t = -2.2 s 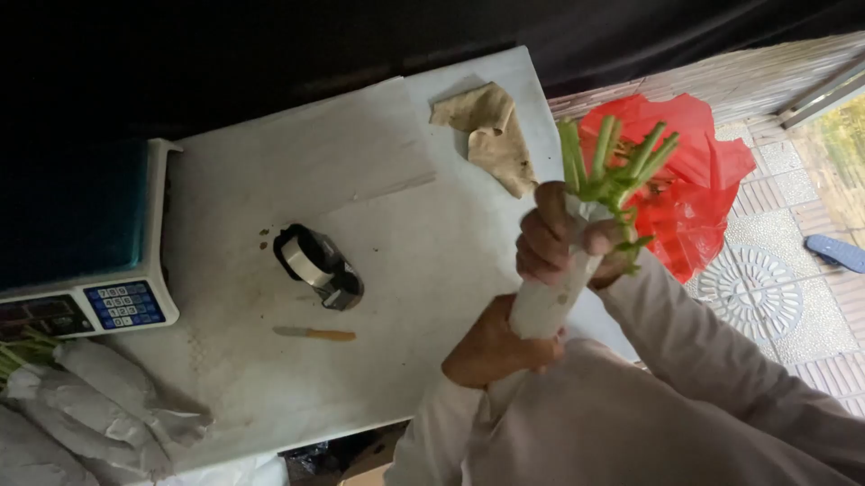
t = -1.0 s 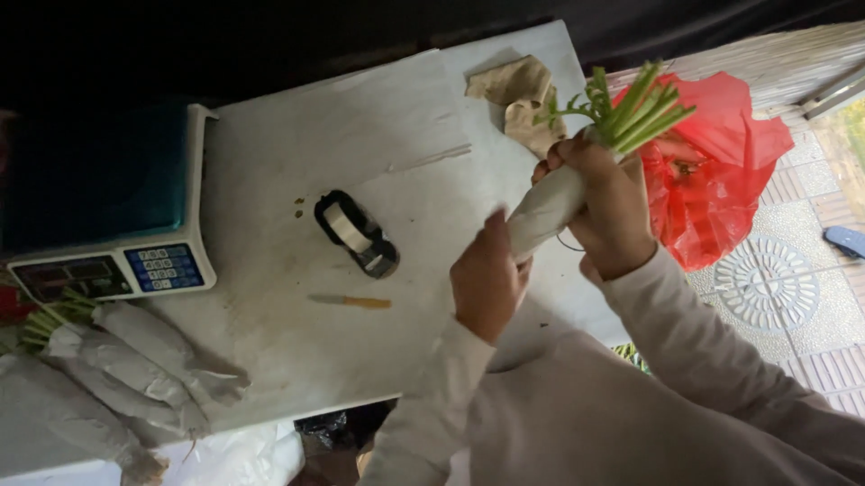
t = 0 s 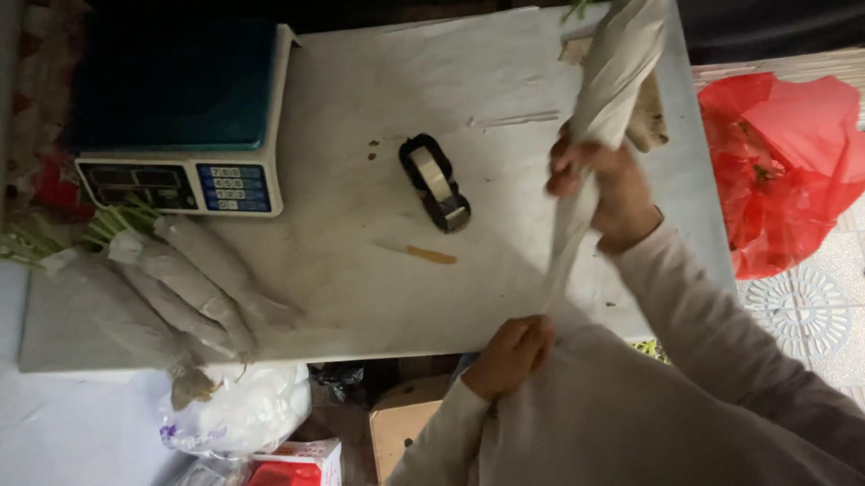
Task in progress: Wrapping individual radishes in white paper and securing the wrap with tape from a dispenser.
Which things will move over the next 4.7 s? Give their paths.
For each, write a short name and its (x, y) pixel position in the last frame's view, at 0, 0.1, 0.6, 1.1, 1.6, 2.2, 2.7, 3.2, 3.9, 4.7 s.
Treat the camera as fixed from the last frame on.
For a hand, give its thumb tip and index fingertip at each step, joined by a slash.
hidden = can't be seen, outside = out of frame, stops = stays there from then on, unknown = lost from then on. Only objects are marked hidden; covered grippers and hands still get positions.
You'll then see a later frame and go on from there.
radish wrapped in white paper: (601, 115) (586, 113) (476, 201) (490, 228) (511, 230) (517, 227) (618, 211) (538, 222) (510, 211) (497, 231)
left hand: (549, 314)/(550, 351) (510, 304)/(515, 325) (461, 226)/(451, 214) (460, 223)/(450, 212) (466, 247)/(484, 254) (494, 255)/(502, 259) (481, 243)/(493, 243) (485, 253)/(497, 253) (479, 256)/(486, 254) (477, 261)/(473, 264)
right hand: (568, 158)/(563, 141) (558, 152)/(549, 136) (467, 229)/(467, 220) (498, 271)/(490, 263) (511, 263)/(496, 257) (501, 261)/(492, 234) (655, 230)/(625, 217) (560, 231)/(520, 220) (533, 217)/(491, 212) (498, 259)/(473, 237)

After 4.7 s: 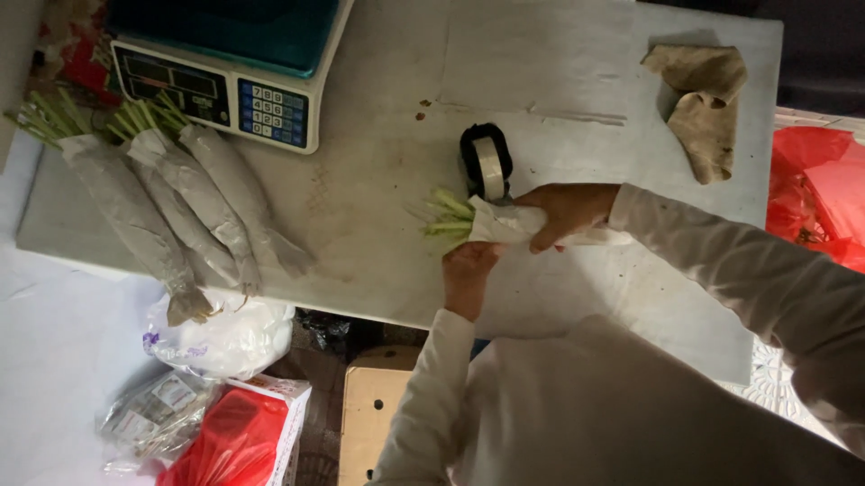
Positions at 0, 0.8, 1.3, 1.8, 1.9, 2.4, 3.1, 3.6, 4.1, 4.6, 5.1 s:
radish wrapped in white paper: (534, 223) (551, 261) (544, 265) (537, 264) (538, 266) (553, 296) (556, 277) (602, 247) (569, 256) (559, 249) (565, 212)
left hand: (504, 247)/(499, 249) (498, 222)/(498, 202) (516, 221)/(505, 247) (501, 225)/(500, 247) (498, 230)/(501, 247) (524, 272)/(529, 257) (489, 258)/(499, 224) (543, 251)/(534, 221) (520, 252)/(520, 248) (501, 272)/(517, 238) (559, 284)/(542, 229)
right hand: (531, 252)/(507, 222) (560, 279)/(539, 265) (554, 282)/(529, 266) (554, 282)/(533, 264) (557, 282)/(533, 266) (584, 306)/(544, 281) (570, 312)/(519, 264) (610, 277)/(553, 254) (551, 283)/(522, 248) (527, 275)/(514, 225) (572, 184)/(565, 151)

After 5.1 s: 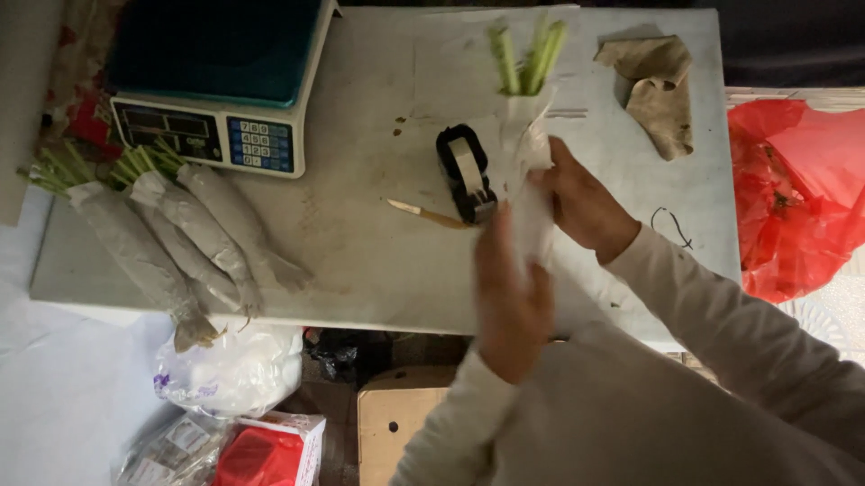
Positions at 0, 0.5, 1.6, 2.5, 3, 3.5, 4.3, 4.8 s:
radish wrapped in white paper: (527, 196) (547, 185) (517, 207) (548, 213) (545, 226) (604, 225) (537, 211) (534, 211)
left hand: (527, 258)/(503, 209) (515, 252)/(496, 243) (487, 221)/(476, 209) (464, 227)/(473, 221) (508, 246)/(516, 250) (488, 220)/(499, 222) (500, 246)/(506, 250) (488, 240)/(488, 228)
right hand: (533, 172)/(525, 144) (550, 195)/(556, 174) (504, 222)/(498, 221) (537, 233)/(533, 247) (532, 240)/(519, 243) (614, 245)/(584, 217) (538, 226)/(498, 200) (519, 238)/(505, 224)

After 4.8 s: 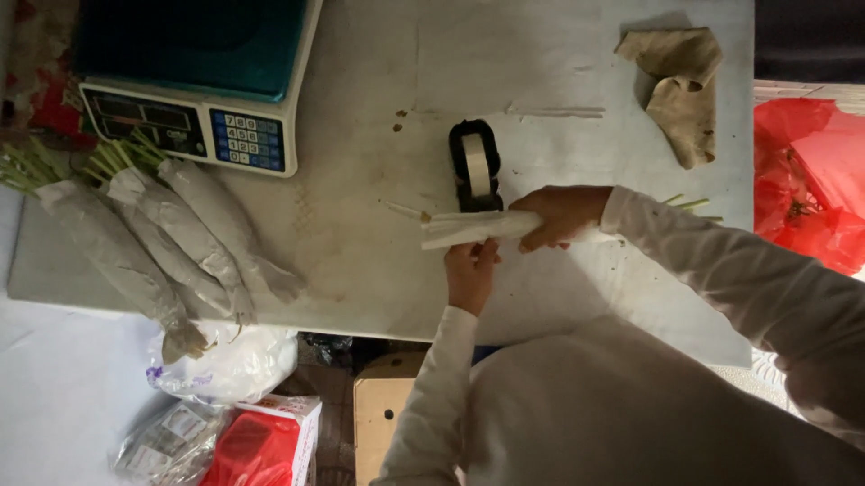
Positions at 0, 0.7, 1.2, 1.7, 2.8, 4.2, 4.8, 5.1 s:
radish wrapped in white paper: (541, 221) (541, 232) (549, 265) (551, 265) (554, 254) (473, 270) (440, 272) (302, 253)
left hand: (489, 242)/(489, 228) (478, 232)/(475, 208) (489, 219)/(481, 200) (498, 218)/(492, 244) (508, 264)/(525, 281) (436, 277)/(453, 282) (444, 275)/(464, 270) (347, 254)/(326, 225)
right hand: (524, 251)/(508, 232) (525, 255)/(514, 247) (548, 285)/(528, 275) (543, 285)/(533, 280) (549, 277)/(507, 239) (467, 281)/(448, 243) (421, 337)/(390, 324) (392, 372)/(339, 370)

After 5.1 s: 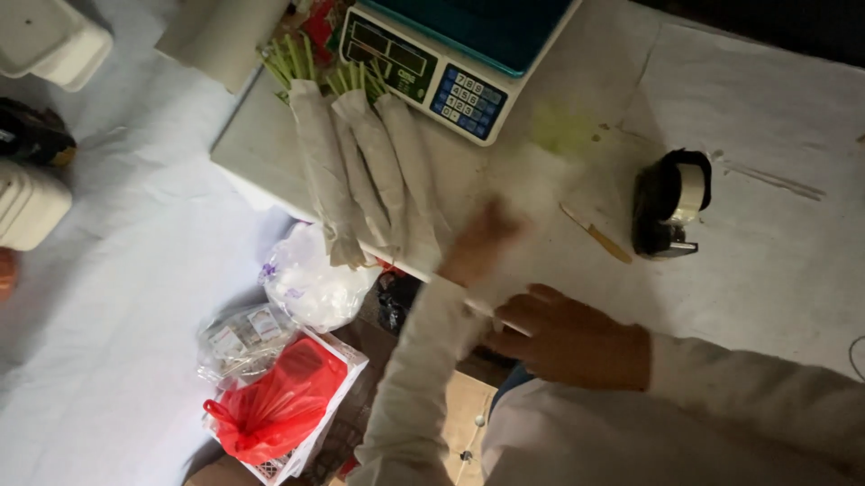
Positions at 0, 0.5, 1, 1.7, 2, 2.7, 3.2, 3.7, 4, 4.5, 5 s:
radish wrapped in white paper: (520, 216) (355, 142) (385, 142) hidden hidden hidden hidden hidden hidden hidden hidden
sheet of white paper: hidden hidden hidden (743, 107) (812, 117) (809, 323) (752, 317) (743, 326) stops
left hand: (527, 235)/(502, 202) (374, 140)/(322, 140) (600, 103)/(593, 112) (766, 187)/(766, 182) (817, 85)/(808, 83) outside/(853, 385) (781, 369)/(765, 365) (776, 376)/(758, 375) (788, 374)/(765, 377) (789, 374)/(770, 378) (863, 379)/(851, 349)
right hand: (524, 359)/(486, 335) (590, 352)/(605, 360) (689, 360)/(680, 358) (770, 411)/(758, 405) (792, 405)/(773, 399) (861, 417)/(839, 406) outside (846, 355)/(854, 326) outside outside outside

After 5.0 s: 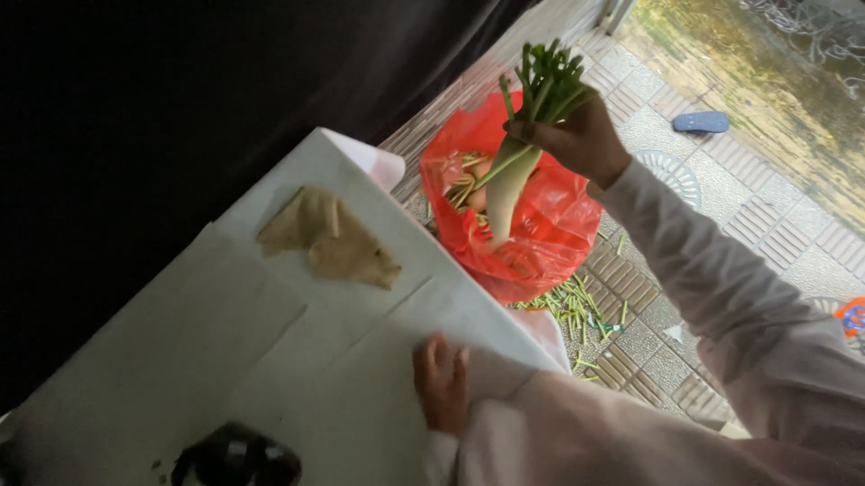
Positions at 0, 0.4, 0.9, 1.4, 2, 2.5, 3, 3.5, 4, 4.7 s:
bare white radish with green stalks: (511, 175) (458, 310) (412, 395) (386, 450) (373, 407) (385, 399) (360, 422) (396, 405) (419, 437) (407, 313)
green radish stalk piece: hidden (411, 301) (326, 385) (301, 445) (279, 438) (251, 440) outside (262, 442) (277, 435) (282, 465)
left hand: (463, 352)/(440, 338) (476, 379)/(481, 360) (438, 432)/(377, 422) outside/(247, 480) (279, 456)/(315, 448) (272, 438)/(312, 435) (314, 450)/(296, 452) (303, 427)/(307, 416) (319, 434)/(312, 397) (305, 472)/(324, 459)
right hand: (511, 129)/(522, 122) (465, 248)/(457, 220) (402, 410)/(371, 377) outside/(346, 418) (342, 468)/(346, 386) (338, 457)/(336, 372) (344, 464)/(341, 380) (372, 442)/(348, 357) (398, 419)/(334, 413) (434, 295)/(375, 267)

